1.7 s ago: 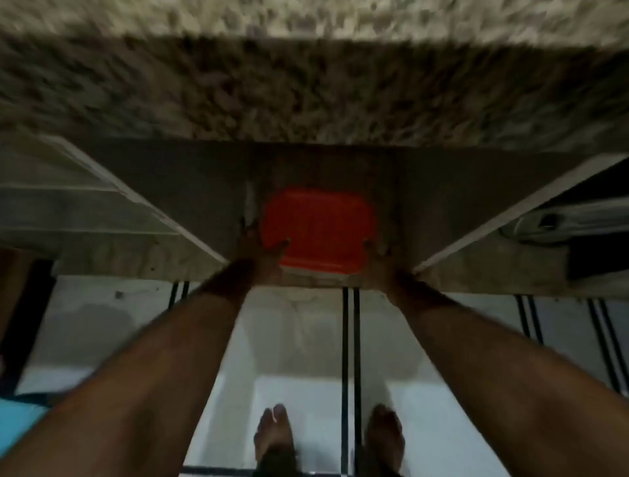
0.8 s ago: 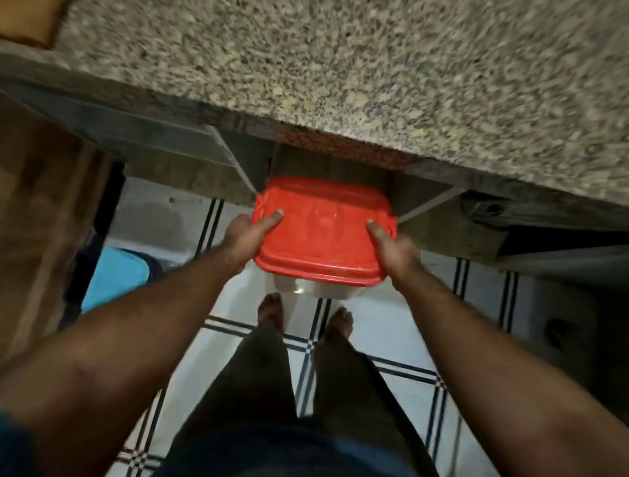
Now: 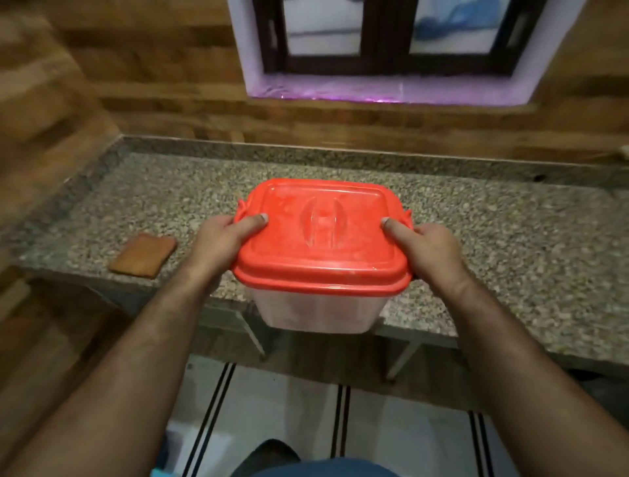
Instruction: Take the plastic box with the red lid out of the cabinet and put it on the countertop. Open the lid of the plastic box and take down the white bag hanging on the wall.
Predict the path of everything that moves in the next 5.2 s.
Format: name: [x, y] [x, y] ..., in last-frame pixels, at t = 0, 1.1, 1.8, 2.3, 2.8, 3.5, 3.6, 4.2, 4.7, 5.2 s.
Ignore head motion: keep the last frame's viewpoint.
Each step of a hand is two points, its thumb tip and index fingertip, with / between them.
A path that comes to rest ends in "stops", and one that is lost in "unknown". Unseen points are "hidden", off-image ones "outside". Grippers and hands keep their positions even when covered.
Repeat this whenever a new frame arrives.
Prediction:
translucent plastic box: [320, 303] [318, 263] [322, 252] [329, 215] [328, 217] [327, 220] stops
red plastic lid: [323, 233] [332, 222] [333, 210] [367, 130] [440, 185] [432, 239] [416, 237] stops
left hand: [266, 219]/[263, 233] [268, 207]/[280, 216] [309, 202]/[280, 181] [337, 208]/[318, 174] [376, 234]/[347, 241] [378, 235]/[346, 241] [374, 232]/[342, 237] [161, 36]/[147, 54] outside outside
right hand: [383, 218]/[397, 253] [385, 224]/[373, 242] [349, 201]/[392, 201] [402, 121]/[442, 112] [431, 202]/[435, 184] [419, 278]/[420, 272] [423, 241]/[418, 241] [226, 20]/[230, 30] outside outside

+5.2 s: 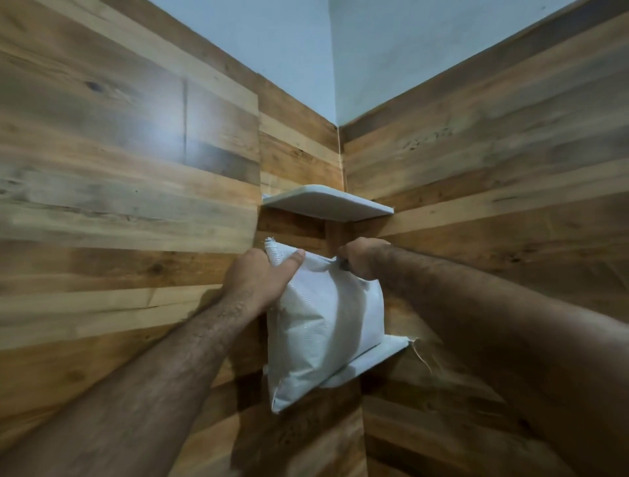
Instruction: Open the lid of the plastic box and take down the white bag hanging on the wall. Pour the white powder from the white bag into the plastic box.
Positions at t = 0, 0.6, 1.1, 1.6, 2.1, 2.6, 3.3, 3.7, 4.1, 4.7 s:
white bag: [322, 320] [360, 315] outside hidden hidden hidden hidden hidden hidden hidden
left hand: [302, 249]/[277, 274] [321, 205]/[312, 248] unknown
right hand: [340, 266]/[337, 263] [396, 238]/[391, 244] outside unknown

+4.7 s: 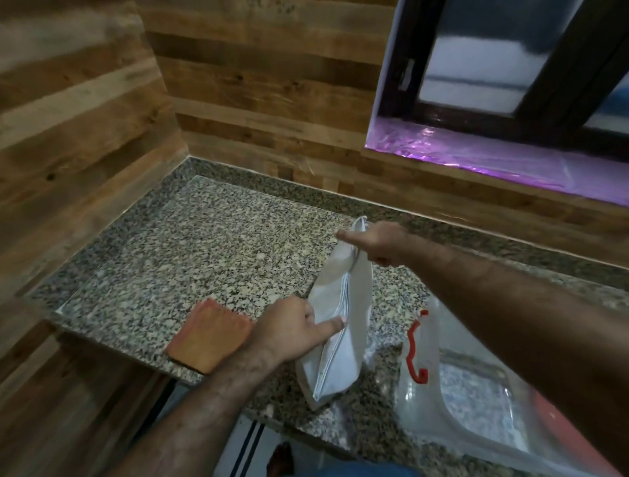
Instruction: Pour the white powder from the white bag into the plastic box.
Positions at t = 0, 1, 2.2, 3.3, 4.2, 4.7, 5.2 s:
white bag: [339, 315] [352, 252] [568, 271] [506, 250] [528, 278] [548, 296] [555, 302]
left hand: [345, 322]/[305, 334] [371, 269]/[340, 293] [424, 151]/[436, 158] [469, 44]/[451, 90] [570, 83]/[529, 108] [628, 103]/[570, 120] outside/[612, 133]
right hand: [335, 231]/[367, 255] [363, 185]/[386, 205] outside outside/[619, 213] outside/[614, 286] outside outside

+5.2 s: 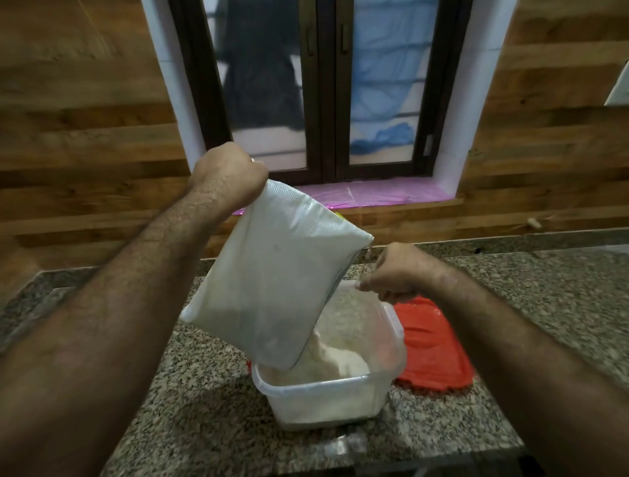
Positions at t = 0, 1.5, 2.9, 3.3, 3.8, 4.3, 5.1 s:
white bag: [277, 270] [284, 279] [311, 288] [317, 293] [313, 308] [322, 300] [332, 302]
left hand: [256, 163]/[249, 173] [191, 300]/[199, 310] [214, 250]/[217, 251] [226, 244]/[228, 244] [233, 244]/[237, 241] [202, 225]/[200, 213] [297, 299]/[277, 234]
right hand: [360, 285]/[377, 291] [315, 208]/[313, 211] [380, 245]/[374, 246] [371, 253]/[380, 219] [323, 314]/[316, 245] [324, 275]/[315, 257] [323, 271]/[319, 257]

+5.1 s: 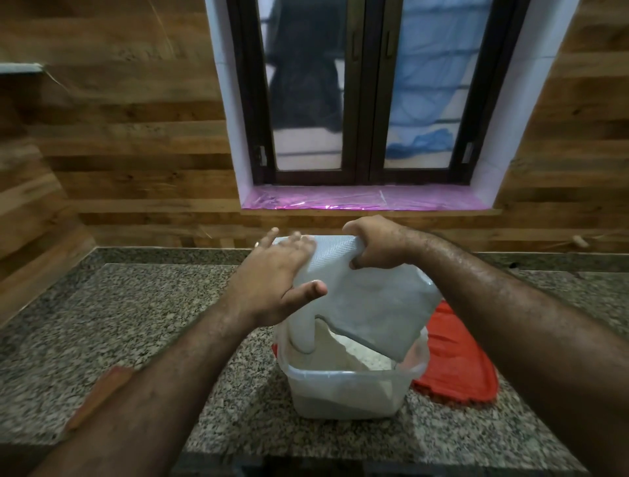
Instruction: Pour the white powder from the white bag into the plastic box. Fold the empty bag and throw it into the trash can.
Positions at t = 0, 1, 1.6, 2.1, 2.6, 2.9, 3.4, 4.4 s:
white bag: [359, 295] [360, 289] [336, 268] [338, 272] [286, 251] [262, 278] [189, 301] [217, 353]
left hand: [329, 285]/[313, 226] [345, 258]/[310, 200] [331, 232]/[317, 226] [319, 234]/[308, 233] [250, 245]/[247, 240] [229, 270]/[229, 267] [150, 289]/[160, 291] [213, 374]/[216, 340]
right hand: [352, 265]/[350, 251] [344, 254]/[341, 238] [340, 258]/[355, 189] [355, 253]/[385, 196] [325, 260]/[355, 243] [303, 289]/[303, 281] [232, 284]/[228, 274] [208, 378]/[234, 351]

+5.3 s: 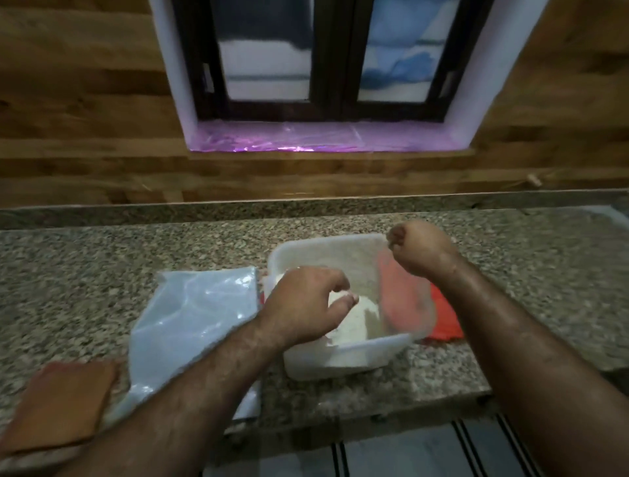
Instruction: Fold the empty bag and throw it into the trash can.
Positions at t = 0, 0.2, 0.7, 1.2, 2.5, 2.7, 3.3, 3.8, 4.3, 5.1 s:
translucent plastic box: [349, 307] [349, 307] [349, 307] [349, 307] [349, 307] [349, 307] [349, 307] [368, 358] [346, 306] [328, 251]
red plastic lid: [428, 305] [428, 305] [438, 281] [417, 173] [346, 288] [351, 289] [358, 290] [366, 286] [348, 241] [336, 196]
left hand: [356, 293]/[345, 285] [421, 313]/[391, 311] [417, 311]/[381, 317] [397, 258]/[360, 241] [305, 264]/[283, 284] [315, 276]/[298, 296] [312, 269]/[277, 297] [361, 297]/[316, 264] [342, 248]/[307, 227] [287, 237]/[250, 222]
right hand: [398, 250]/[399, 257] [444, 280]/[432, 277] [430, 312]/[428, 315] [457, 187]/[452, 192] [390, 253]/[397, 259] [397, 263]/[388, 281] [398, 258]/[423, 278] [375, 297]/[379, 258] [360, 248]/[371, 226] [336, 253]/[348, 214]

